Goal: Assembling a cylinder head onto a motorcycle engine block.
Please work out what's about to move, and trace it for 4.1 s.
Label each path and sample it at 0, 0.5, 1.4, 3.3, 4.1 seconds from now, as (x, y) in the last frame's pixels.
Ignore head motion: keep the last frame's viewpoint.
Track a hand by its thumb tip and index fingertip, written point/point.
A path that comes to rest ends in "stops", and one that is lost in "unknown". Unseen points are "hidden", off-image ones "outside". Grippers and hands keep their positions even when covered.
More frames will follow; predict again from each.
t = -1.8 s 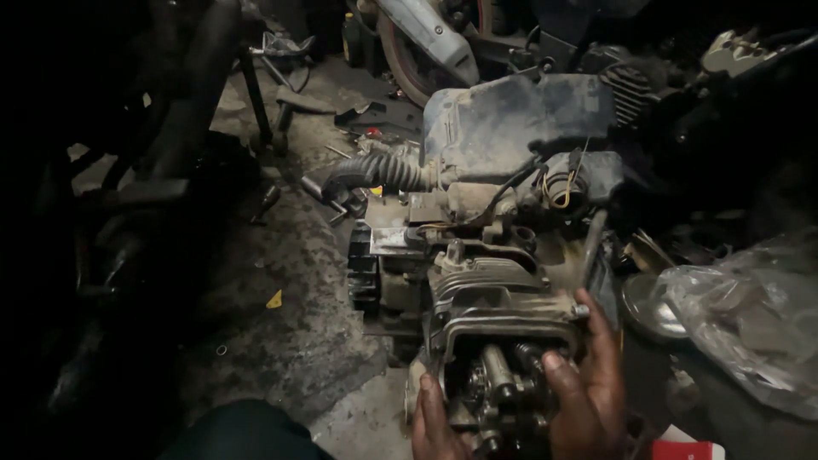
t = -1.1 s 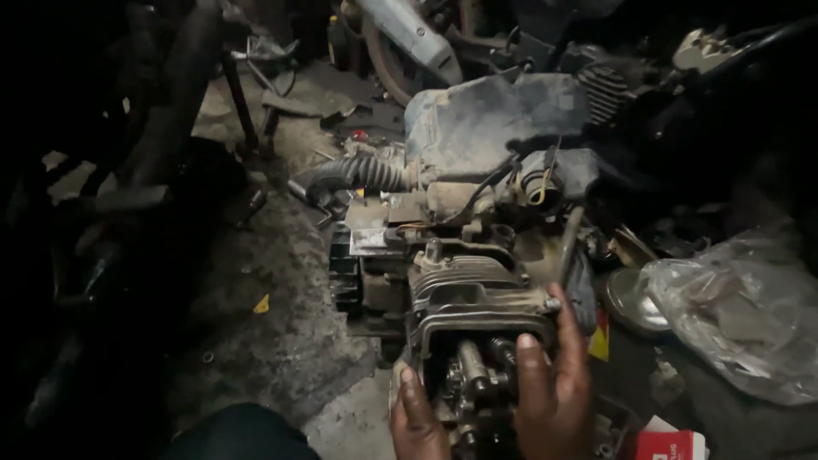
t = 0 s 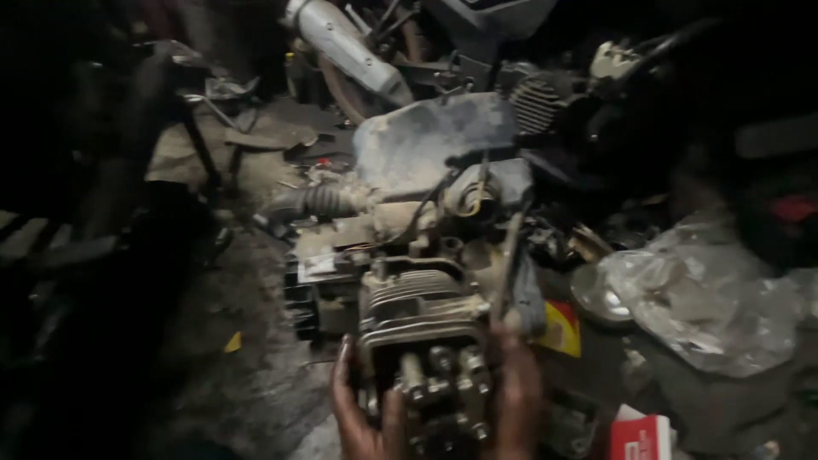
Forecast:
finned metal cylinder head with rocker arms: (426, 362) (424, 369) (410, 350) (462, 331) (412, 361)
left hand: (384, 377)/(335, 349) (418, 348)/(376, 304) (403, 330)/(379, 297) (497, 351)/(474, 297) (381, 374)/(341, 331)
right hand: (519, 348)/(505, 326) (503, 346)/(478, 332) (482, 331)/(464, 316) unknown

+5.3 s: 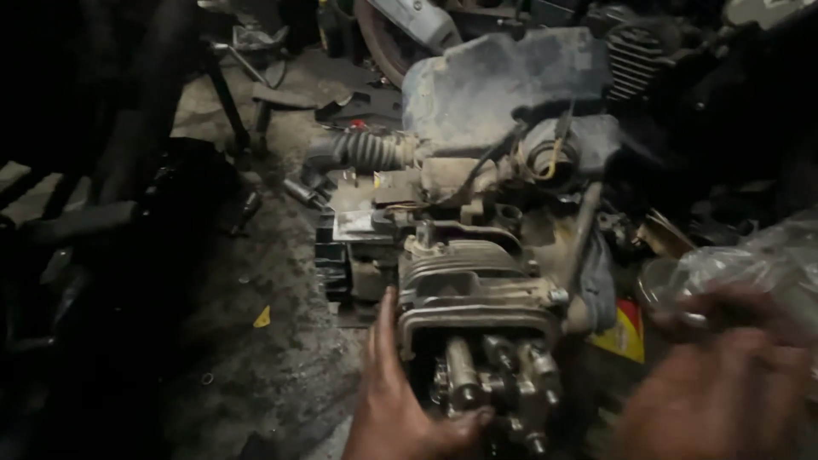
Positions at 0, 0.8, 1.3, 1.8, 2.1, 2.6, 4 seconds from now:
left hand: (482, 409)/(381, 288) (491, 398)/(383, 278) (470, 437)/(377, 288) (445, 422)/(410, 365) (458, 419)/(450, 374) (450, 417)/(438, 374) (422, 433)/(420, 392)
right hand: (718, 323)/(683, 293) (569, 182)/(532, 181) (613, 364)/(608, 346) (575, 382)/(572, 358) (576, 377)/(566, 359) (566, 388)/(551, 367) (544, 416)/(538, 383)

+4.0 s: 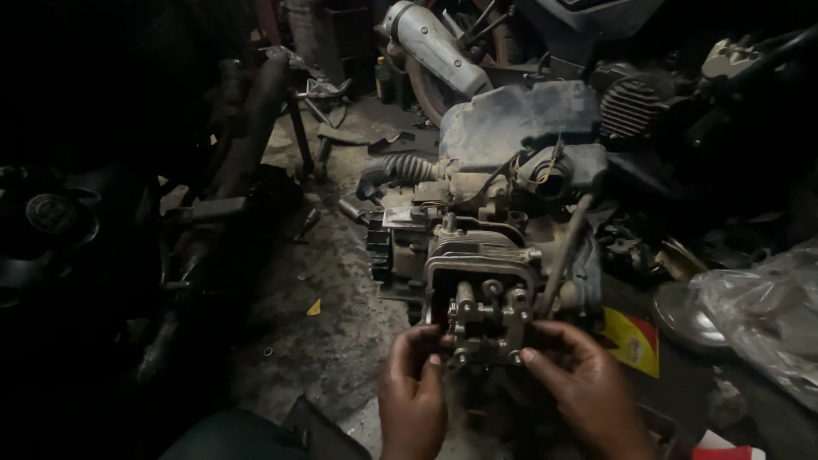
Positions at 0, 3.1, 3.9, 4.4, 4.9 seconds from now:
finned metal cylinder head with rocker arms: (482, 302) (457, 281) (514, 313) (504, 299) (496, 298)
left hand: (435, 356)/(435, 329) (487, 369)/(497, 374) (485, 376)/(491, 373) (468, 341)/(457, 315) (463, 345)/(462, 321)
right hand: (525, 353)/(524, 335) (303, 234)/(349, 226) (545, 300)/(551, 294) (567, 315)/(575, 284) (564, 330)/(562, 307)

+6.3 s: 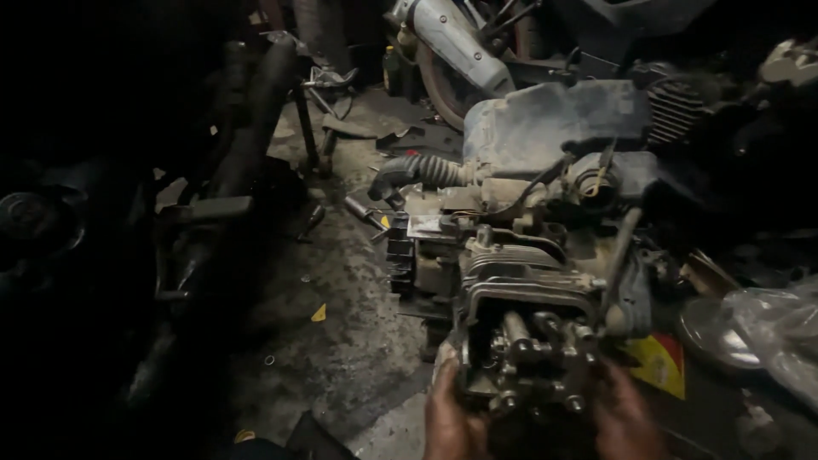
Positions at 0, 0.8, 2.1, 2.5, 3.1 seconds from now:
finned metal cylinder head with rocker arms: (532, 336) (559, 340) hidden (520, 341) (501, 345)
left hand: (449, 350)/(465, 333) (484, 368)/(499, 367) unknown
right hand: (597, 386)/(596, 364) (549, 413)/(555, 355) (543, 394)/(514, 299) outside/(635, 443) (643, 434)/(579, 360)

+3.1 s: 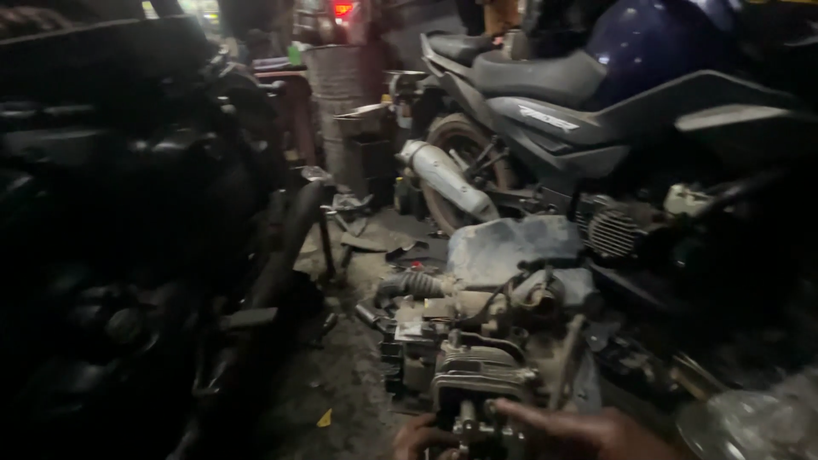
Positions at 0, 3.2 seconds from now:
right hand: (552, 457)/(515, 406) (507, 323)/(512, 306)

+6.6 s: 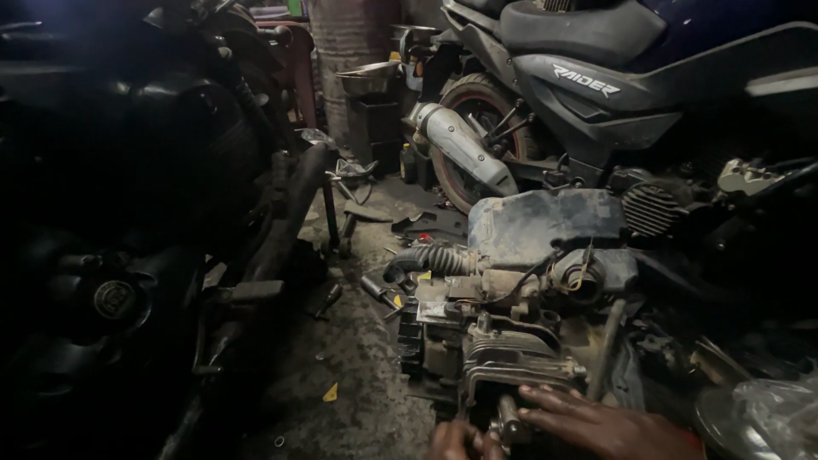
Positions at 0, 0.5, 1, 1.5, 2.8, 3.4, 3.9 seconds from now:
left hand: (482, 438)/(470, 435) (460, 451)/(459, 436) (462, 454)/(458, 438) (455, 459)/(448, 447) (465, 449)/(456, 444) outside (487, 455)/(482, 457)
right hand: outside/(527, 406) outside/(526, 414) outside/(525, 415) outside/(523, 412) outside/(520, 413) outside/(524, 415) (543, 448)/(527, 407)

